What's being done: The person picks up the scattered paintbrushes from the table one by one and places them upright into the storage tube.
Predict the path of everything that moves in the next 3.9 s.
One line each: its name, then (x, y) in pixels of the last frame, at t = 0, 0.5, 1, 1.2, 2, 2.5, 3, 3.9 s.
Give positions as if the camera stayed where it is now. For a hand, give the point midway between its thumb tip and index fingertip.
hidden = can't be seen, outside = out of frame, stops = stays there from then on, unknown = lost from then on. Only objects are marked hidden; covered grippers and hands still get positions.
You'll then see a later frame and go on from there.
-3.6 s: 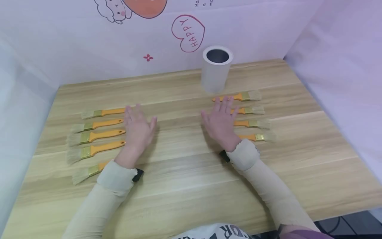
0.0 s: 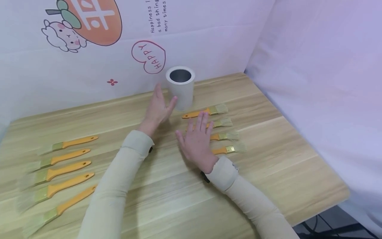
white cylindrical storage tube: (181, 88) (181, 88) (181, 88) (181, 88) (182, 90) (183, 94) (173, 102) (159, 119)
left hand: (172, 90) (177, 79) (179, 73) (182, 70) (185, 70) (187, 78) (177, 87) (162, 106)

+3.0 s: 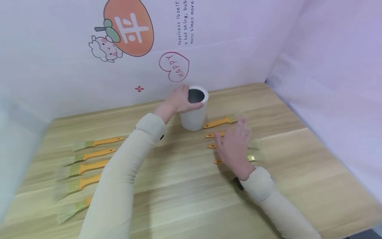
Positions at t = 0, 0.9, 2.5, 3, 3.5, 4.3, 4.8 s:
white cylindrical storage tube: (195, 108) (181, 124) (177, 132) (178, 135) (180, 138) (183, 145) (183, 150)
orange-handled paintbrush: (245, 159) (238, 160) (266, 161) (271, 159) (276, 158) (270, 120) (244, 109)
left hand: (199, 94) (185, 111) (181, 119) (180, 122) (182, 125) (184, 134) (186, 140)
right hand: (227, 130) (244, 162) (270, 167) (275, 160) (277, 157) (268, 120) (242, 113)

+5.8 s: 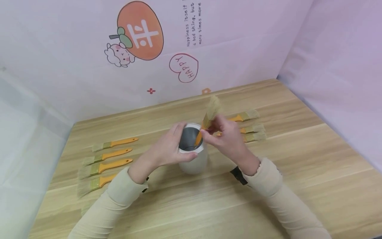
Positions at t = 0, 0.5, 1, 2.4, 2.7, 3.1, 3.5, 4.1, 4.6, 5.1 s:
orange-handled paintbrush: (205, 126) (197, 133) (194, 141) stops
orange-handled paintbrush: (245, 138) (245, 138) (245, 138) (240, 141) (240, 141) (242, 143) (246, 146) (250, 154) (258, 152) (257, 124)
right hand: (208, 129) (203, 134) (204, 125) (236, 145) (240, 143) (243, 144) (251, 146) (256, 145) (264, 142) (261, 123)

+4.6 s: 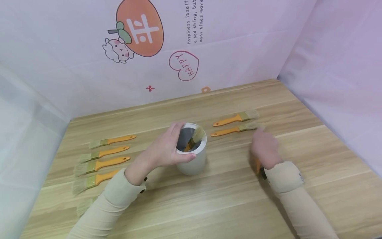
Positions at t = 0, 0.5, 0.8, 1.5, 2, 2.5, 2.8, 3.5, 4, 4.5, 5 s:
orange-handled paintbrush: (258, 153) (257, 124) (250, 113) (212, 108) (188, 122) (183, 131) (185, 138) stops
right hand: (263, 142) (261, 123) (255, 113) (219, 111) (194, 126) (189, 134) (191, 131) (189, 136) (183, 144) (201, 126) (209, 124)

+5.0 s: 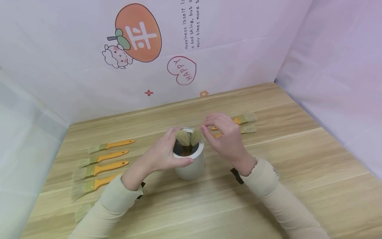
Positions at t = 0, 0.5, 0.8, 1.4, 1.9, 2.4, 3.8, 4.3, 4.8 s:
orange-handled paintbrush: (236, 131) (236, 131) (236, 131) (236, 131) (236, 131) (233, 133) (251, 141) (248, 111) (222, 108)
right hand: (206, 127) (212, 125) (219, 128) (223, 133) (238, 134) (235, 135) (257, 131) (250, 111) (223, 111)

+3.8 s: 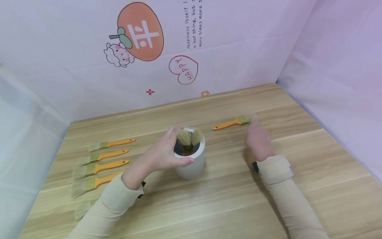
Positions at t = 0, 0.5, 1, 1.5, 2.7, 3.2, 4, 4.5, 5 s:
orange-handled paintbrush: (252, 142) (250, 112) (225, 109) (187, 126) (187, 140) (190, 143) (193, 145) stops
right hand: (258, 131) (252, 112) (225, 111) (189, 128) (177, 131) (179, 135) (202, 119) (207, 124) (205, 130)

